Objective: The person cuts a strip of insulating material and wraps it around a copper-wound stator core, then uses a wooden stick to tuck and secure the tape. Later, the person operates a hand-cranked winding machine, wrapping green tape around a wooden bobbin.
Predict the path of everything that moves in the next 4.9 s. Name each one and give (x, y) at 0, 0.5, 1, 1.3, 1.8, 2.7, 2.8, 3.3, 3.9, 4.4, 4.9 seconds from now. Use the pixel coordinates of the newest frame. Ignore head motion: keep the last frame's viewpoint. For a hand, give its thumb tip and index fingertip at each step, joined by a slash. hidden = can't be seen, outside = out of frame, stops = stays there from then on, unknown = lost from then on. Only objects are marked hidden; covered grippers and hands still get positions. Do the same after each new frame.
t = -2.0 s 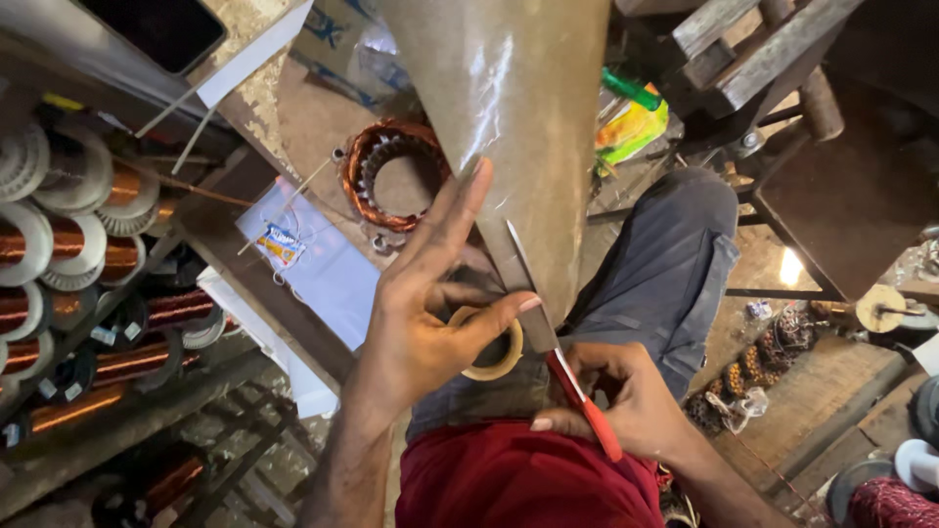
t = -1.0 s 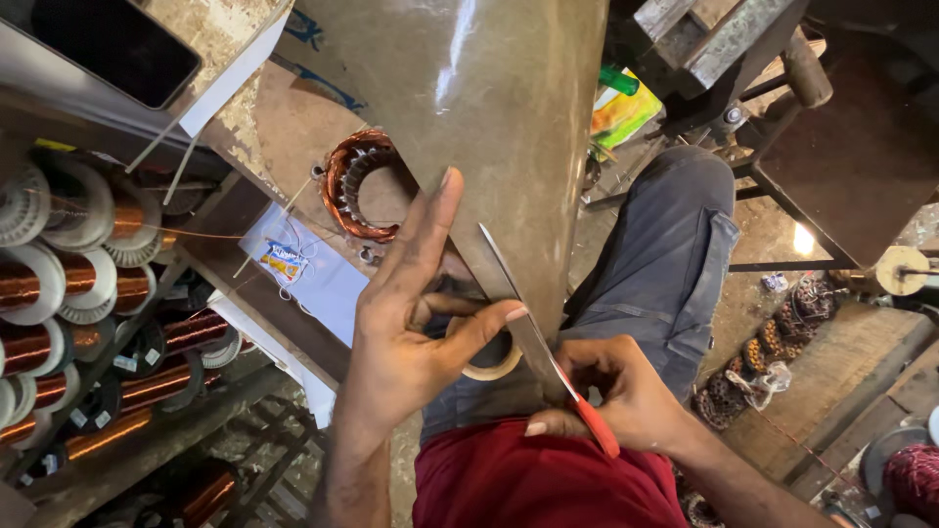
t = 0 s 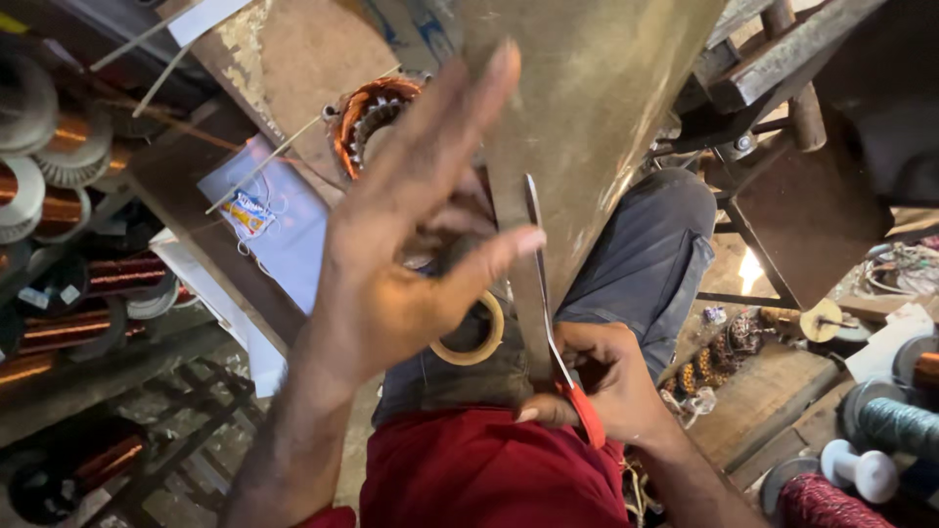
red-handled scissors: (552, 334) (559, 314) (556, 317) (558, 328) (538, 350) (516, 18) stops
glossy brown insulation sheet with blue print: (572, 95) (604, 109) (604, 101) (599, 87) (510, 48) outside stops
narrow brown insulation strip: (531, 315) (530, 308) (534, 326) (534, 335) (533, 324) (532, 308) (612, 279) (672, 194) (584, 197) (510, 199) hidden
copper-wound stator core: (381, 135) (381, 135) (381, 135) (381, 135) (381, 135) (381, 135) (381, 135) (387, 140) (384, 136) (400, 134) (392, 133)
left hand: (535, 239)/(492, 87) (535, 276)/(492, 125) (544, 297)/(498, 131) (555, 234)/(504, 115) unknown
right hand: (524, 417)/(551, 387) (519, 398)/(543, 353) (521, 392)/(533, 340) (519, 361)/(541, 350) (510, 404)/(535, 378) (571, 333)/(576, 253) (614, 310)/(638, 256) (682, 225)/(701, 196) (549, 239)/(552, 211) (547, 208)/(461, 162) (452, 192)/(397, 167)

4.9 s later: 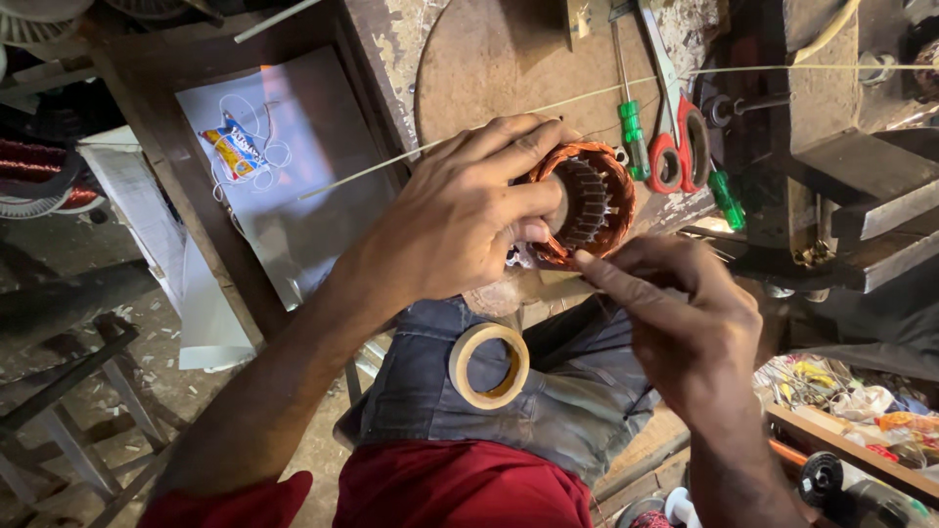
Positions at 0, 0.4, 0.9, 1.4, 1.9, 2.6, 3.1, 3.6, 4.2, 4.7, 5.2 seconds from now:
narrow brown insulation strip: hidden hidden hidden (667, 257) (656, 262) (677, 172) (631, 130) (659, 210) (673, 214) (693, 205) (617, 122)
copper-wound stator core: (575, 205) (578, 201) (577, 202) (575, 201) (574, 202) (572, 200) (563, 194) (548, 209) (571, 197) (541, 199) (552, 195)
left hand: (547, 227)/(538, 217) (543, 224)/(538, 209) (532, 223)/(542, 223) (534, 262)/(551, 263) (541, 268)/(599, 257) (570, 289)/(617, 258) (565, 285)/(611, 255) (525, 238)/(543, 266) (604, 265)/(636, 235) (552, 278)/(608, 254) (584, 283)/(607, 248)
right hand: (623, 290)/(596, 256) (586, 289)/(570, 254) (617, 295)/(584, 249) (606, 277)/(589, 245) (614, 264)/(601, 271) (643, 241)/(645, 217) (640, 209)/(654, 170) (604, 284)/(623, 240) (613, 262)/(614, 251) (635, 244)/(694, 232) (624, 210)/(640, 181)

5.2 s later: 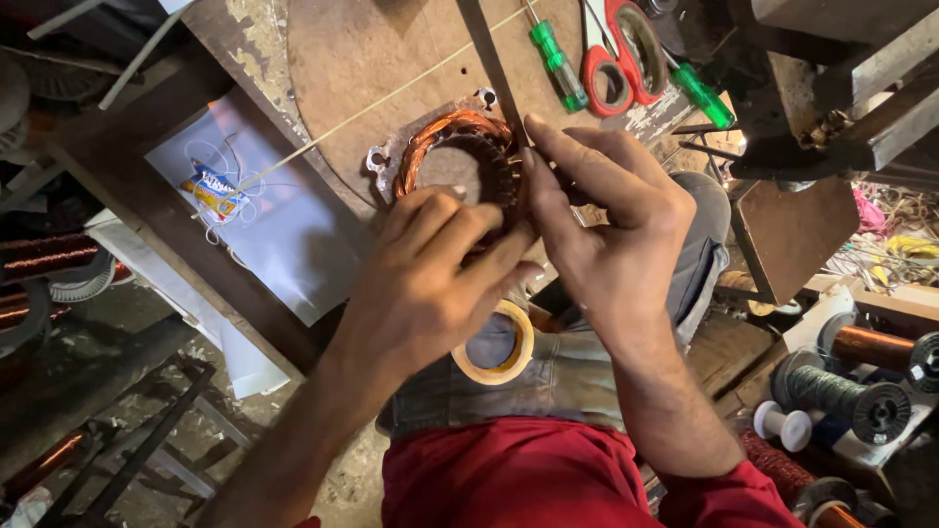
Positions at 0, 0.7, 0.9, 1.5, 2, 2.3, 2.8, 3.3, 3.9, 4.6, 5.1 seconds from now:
narrow brown insulation strip: (496, 73) (439, 51) (439, 61) (538, 106) (610, 139) (616, 165) (539, 101) (508, 105) (554, 167) hidden hidden
copper-wound stator core: (461, 173) (469, 192) (473, 193) (482, 192) (503, 168) (489, 168) (481, 168) (477, 171) stops
left hand: (518, 259)/(527, 218) (454, 161)/(488, 100) (469, 157)/(504, 110) (525, 162)/(550, 130) (498, 282)/(567, 216) (496, 277)/(550, 222) (480, 271)/(544, 222) (488, 275)/(541, 228) (513, 258)/(543, 197) (517, 266)/(544, 197) (505, 261)/(533, 203)
right hand: (540, 168)/(544, 131) (528, 174)/(529, 146) (541, 151)/(537, 120) (536, 300)/(562, 186) (581, 191)/(627, 168) (585, 203)/(671, 182) (558, 176)/(569, 142) (544, 157)/(551, 137) (578, 168)/(590, 146) (531, 156)/(528, 126) (553, 36)/outside

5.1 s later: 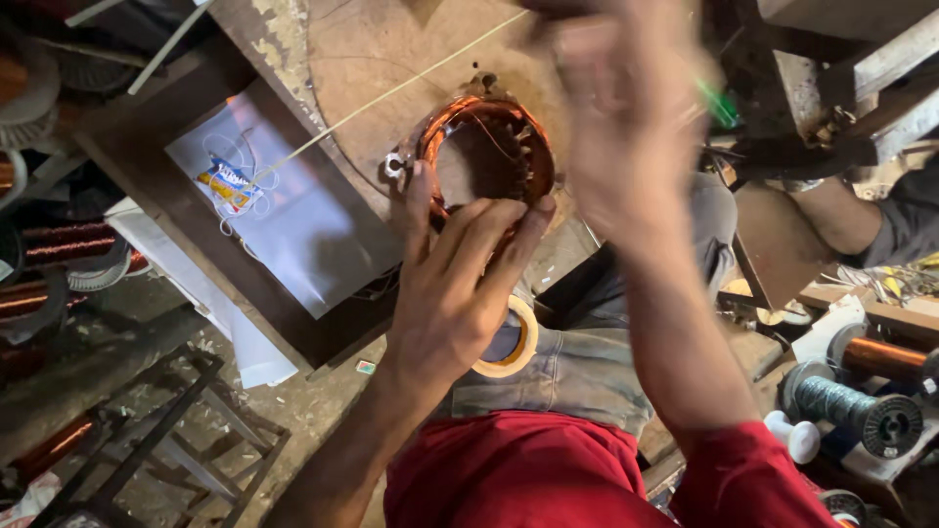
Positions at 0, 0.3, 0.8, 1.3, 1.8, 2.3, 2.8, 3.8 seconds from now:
copper-wound stator core: (484, 164) (483, 161) (476, 170) (467, 167) (468, 168) (505, 162) (487, 167) (487, 167)
left hand: (514, 249)/(542, 191) (518, 245)/(543, 193) (469, 225)/(506, 228) (169, 367)/(188, 379) (539, 240)/(518, 183) (516, 236)/(529, 225) (450, 278)/(449, 258) (453, 289)/(435, 260)
right hand: (565, 27)/outside (644, 36)/(564, 14) (577, 169)/(570, 135) (486, 228)/(492, 205) (627, 315)/(624, 308) (577, 431)/(564, 404) (557, 415)/(546, 401) (569, 274)/(564, 257)

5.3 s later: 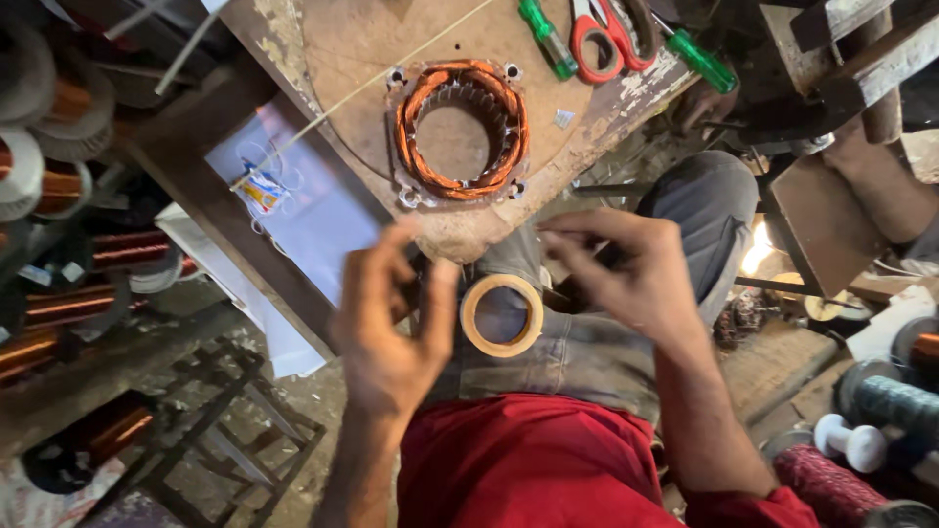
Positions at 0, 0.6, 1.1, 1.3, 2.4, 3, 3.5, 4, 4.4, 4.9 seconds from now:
red-handled scissors: (599, 12) (599, 12) (661, 68) (624, 317) (597, 48) (592, 16) stops
copper-wound stator core: (459, 132) (459, 132) (459, 132) (459, 132) (459, 132) (452, 126) (444, 117) (449, 120) stops
left hand: (450, 273)/(437, 246) (470, 285)/(465, 265) (437, 335)/(442, 325) (443, 363)/(448, 354) (394, 88)/(403, 10) (259, 158)/(243, 156) (425, 193)/(436, 132) (410, 186)/(429, 174) (260, 213)/(280, 190) (256, 332)/(237, 266)
right hand: (545, 251)/(538, 233) (631, 68)/(632, 46) (663, 148)/(693, 100) (604, 360)/(605, 312) (632, 138)/(644, 91) (519, 164)/(480, 141) (458, 202)/(452, 165) (474, 202)/(458, 177) (540, 293)/(543, 266) (532, 339)/(523, 306)

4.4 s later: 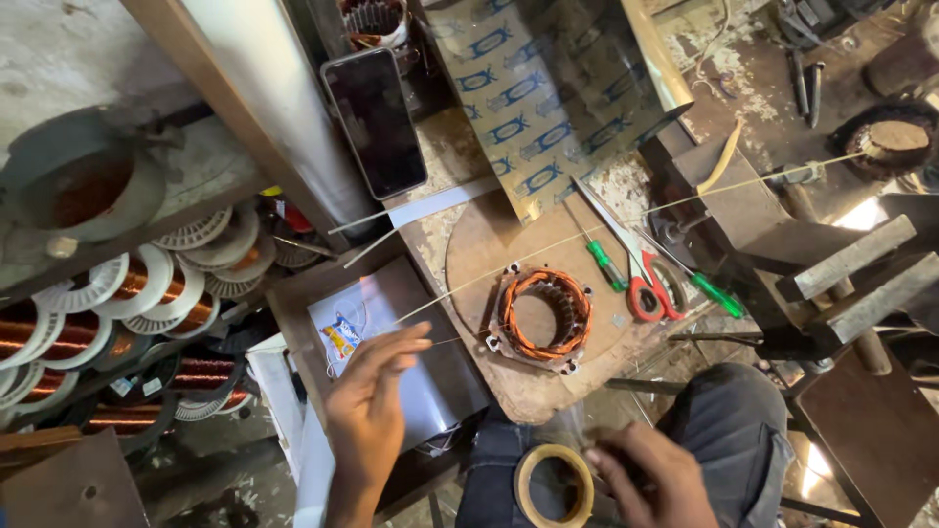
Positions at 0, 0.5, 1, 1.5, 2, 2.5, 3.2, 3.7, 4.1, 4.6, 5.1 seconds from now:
roll of masking tape: (555, 487) (550, 482) (646, 444) (646, 455) (592, 511) (555, 485) stops
piece of masking tape: hidden hidden hidden hidden (677, 485) (635, 489) (589, 384) (540, 361) (561, 360) (550, 345) (554, 338)
left hand: (409, 353)/(425, 340) (411, 437)/(407, 386) (619, 488)/(650, 466) (655, 516)/(670, 474) (639, 497)/(634, 475) (601, 475)/(596, 465) (582, 457)/(575, 414) (541, 368)/(551, 282) (528, 336)/(551, 320) (509, 342)/(536, 336) (523, 350)/(534, 328)
right hand: (594, 461)/(597, 434) (576, 520)/(568, 479) (678, 509)/(698, 424) (696, 471)/(705, 454) (704, 459)/(722, 434) (616, 491)/(618, 476) (617, 388)/(626, 337) (556, 370)/(604, 304) (591, 371)/(645, 312) (574, 333)/(596, 275) (574, 333)/(579, 295)

